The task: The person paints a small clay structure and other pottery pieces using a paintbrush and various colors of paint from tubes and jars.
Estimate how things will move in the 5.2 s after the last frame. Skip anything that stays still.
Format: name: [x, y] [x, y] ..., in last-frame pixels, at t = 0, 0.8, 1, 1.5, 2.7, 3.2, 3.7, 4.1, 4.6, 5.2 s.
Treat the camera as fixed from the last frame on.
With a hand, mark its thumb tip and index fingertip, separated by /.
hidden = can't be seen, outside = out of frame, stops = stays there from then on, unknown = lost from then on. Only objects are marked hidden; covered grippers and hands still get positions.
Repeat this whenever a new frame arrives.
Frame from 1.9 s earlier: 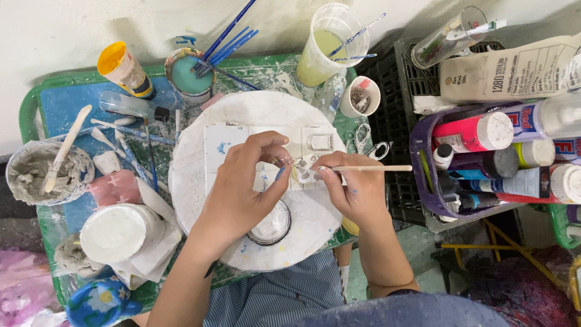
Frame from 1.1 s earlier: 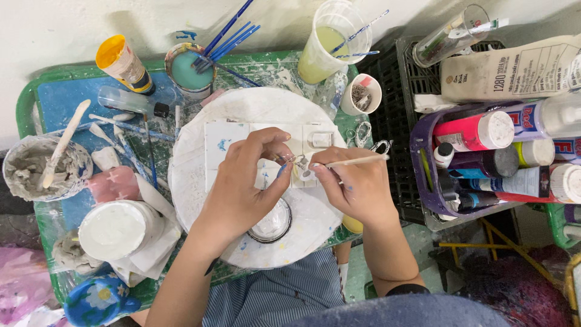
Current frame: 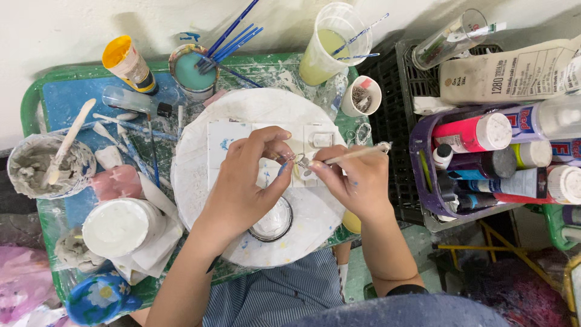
wooden-handled paintbrush: [345, 157] [352, 156] [338, 155] [349, 154] [401, 192] [350, 183] [374, 156] [380, 154] [326, 206] [324, 204]
small clay paw charm on key ring: [305, 165] [307, 167] [306, 168] [307, 168] [308, 166] [308, 160] [297, 142] [277, 138] stops
white rectangular compartment paint box: [270, 156] [270, 156] [270, 156] [270, 156] [270, 156] [269, 154] [268, 174] [262, 180] [252, 183] [252, 183]
black-rimmed lid with white paint: [271, 220] [271, 220] [271, 220] [271, 220] [271, 220] [280, 216] [304, 201] [308, 189] [306, 179] [306, 179]
flat round gray clay piece: hidden hidden hidden hidden hidden hidden [278, 236] [297, 229] [303, 227] [303, 227]
left hand: [290, 171]/[285, 136] [286, 171]/[282, 134] [285, 171]/[281, 135] [282, 172]/[279, 135] [282, 172]/[282, 136] [289, 176]/[289, 142] [285, 150]/[285, 122] [285, 142]/[279, 114] [277, 135]/[271, 111] [273, 135]/[274, 117]
right hand: [309, 167]/[322, 164] [310, 161]/[325, 161] [305, 161]/[325, 164] [311, 158]/[322, 159] [352, 162]/[346, 159] [322, 172]/[335, 163] [362, 138]/[354, 132] [363, 139]/[351, 128] [303, 180]/[315, 184] [295, 172]/[309, 178]

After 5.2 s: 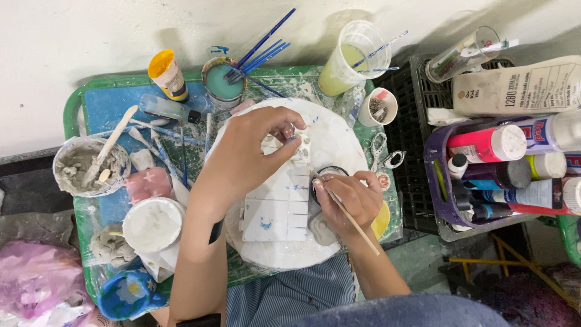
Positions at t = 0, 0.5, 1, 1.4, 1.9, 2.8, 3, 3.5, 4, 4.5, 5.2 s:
wooden-handled paintbrush: [343, 209] [351, 214] [373, 252] [399, 225] [363, 234] [148, 245] [322, 240] [344, 191] [349, 189] [348, 187] [343, 189]
small clay paw charm on key ring: [300, 148] [303, 147] [301, 147] [285, 155] [284, 157] [278, 155] [274, 158] [280, 155] stops
black-rimmed lid with white paint: [330, 178] [330, 178] [330, 178] [330, 174] [327, 160] stops
flat round gray clay piece: [322, 229] [322, 229] [322, 229] [341, 211] [349, 190] [349, 190] hidden hidden hidden hidden hidden
left hand: [298, 142]/[300, 126] [299, 143]/[298, 135] [295, 146]/[292, 133] [289, 146]/[284, 141] [285, 148]/[279, 146] [284, 132]/[282, 129] [276, 139]/[274, 128] [273, 143]/[271, 127] [275, 146]/[273, 129] stops
right hand: [315, 178]/[330, 184] [319, 177]/[334, 180] [362, 240]/[370, 240] [385, 205]/[393, 200] [337, 218]/[349, 217] [129, 253]/[125, 243] [283, 216]/[277, 216] [335, 183]/[339, 181] [326, 177]/[329, 172] [328, 177]/[330, 172] [323, 178]/[323, 173]

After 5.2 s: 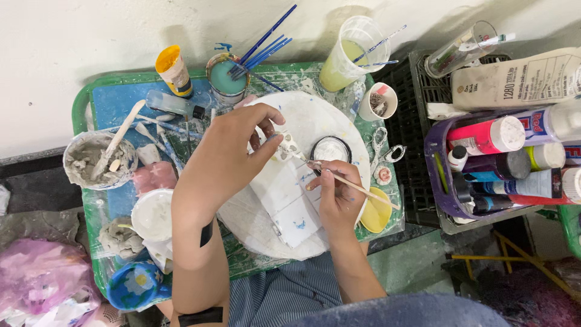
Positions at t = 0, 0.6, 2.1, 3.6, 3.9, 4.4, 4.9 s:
wooden-handled paintbrush: [347, 182] [348, 186] [335, 197] [347, 196] [356, 177] [352, 152] [342, 143]
small clay paw charm on key ring: [287, 146] [287, 149] [288, 147] [283, 141] [279, 136] [265, 141] [253, 142]
left hand: [280, 141]/[278, 123] [285, 141]/[284, 121] [286, 136]/[284, 119] [287, 115]/[282, 97] [278, 115]/[274, 98] [259, 119]/[260, 100] [247, 119]/[250, 101]
right hand: [327, 171]/[327, 166] [327, 173]/[328, 169] [312, 180]/[315, 178] [321, 177]/[328, 176] [336, 163]/[338, 158] [328, 146]/[328, 146] [308, 147]/[308, 149]

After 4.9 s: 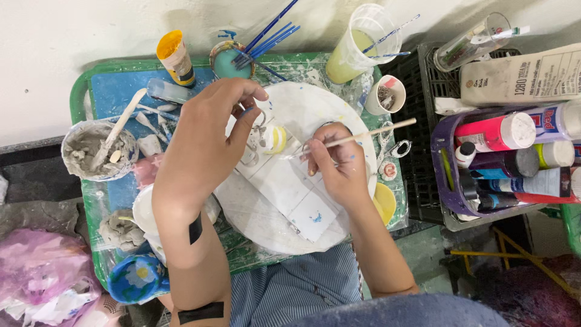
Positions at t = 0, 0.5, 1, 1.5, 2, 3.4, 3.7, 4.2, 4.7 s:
wooden-handled paintbrush: [350, 139] [335, 118] [341, 115] [338, 117] [343, 124] [346, 131] [343, 136] [338, 145] [333, 148]
right hand: [314, 143]/[314, 145] [298, 129]/[303, 133] [301, 126]/[304, 129] [297, 128]/[301, 130] [299, 130]/[303, 132] [297, 131]/[304, 130] [297, 132]/[302, 131] [289, 144]/[295, 146] [286, 146]/[295, 145]

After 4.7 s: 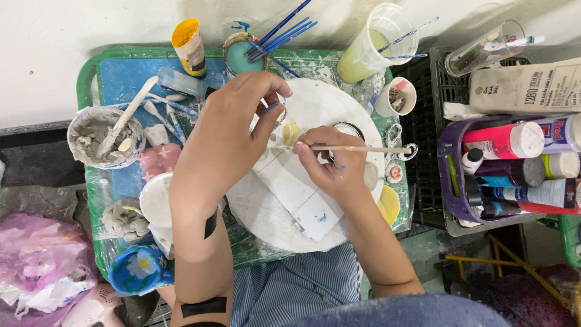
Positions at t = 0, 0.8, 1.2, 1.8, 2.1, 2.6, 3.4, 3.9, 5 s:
wooden-handled paintbrush: [345, 148] [349, 157] [372, 152] [343, 185] [345, 185] [349, 185] [349, 186] [356, 186] [357, 181]
small clay paw charm on key ring: [277, 133] [279, 133] [279, 135] [300, 135] stops
left hand: [280, 109]/[281, 94] [282, 109]/[282, 94] [283, 109]/[283, 95] [301, 113]/[305, 100] stops
right hand: [297, 144]/[306, 143] [300, 148]/[311, 146] [323, 138]/[330, 138] [309, 172]/[318, 167] [310, 171]/[320, 166] [313, 167]/[323, 164] [314, 167]/[324, 165] [321, 167]/[331, 164] [322, 165]/[331, 161]

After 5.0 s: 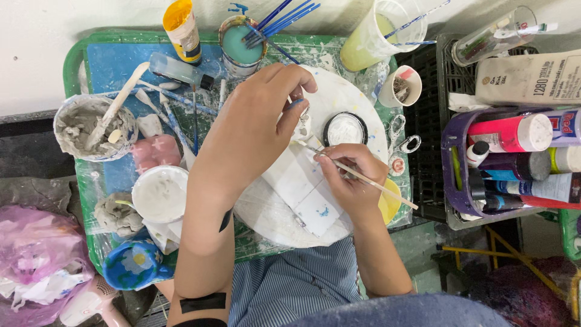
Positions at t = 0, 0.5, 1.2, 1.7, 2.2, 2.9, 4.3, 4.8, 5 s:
wooden-handled paintbrush: [358, 174] [353, 176] [354, 176] [357, 175] [370, 177] [364, 180] [351, 195] [349, 193] [362, 196]
right hand: [322, 157]/[331, 154] [316, 158]/[327, 155] [319, 158]/[327, 156] [322, 156]/[332, 153] [335, 157]/[346, 154] [332, 155]/[342, 154] [316, 163]/[329, 164] [317, 163]/[330, 163] [334, 167]/[345, 169]

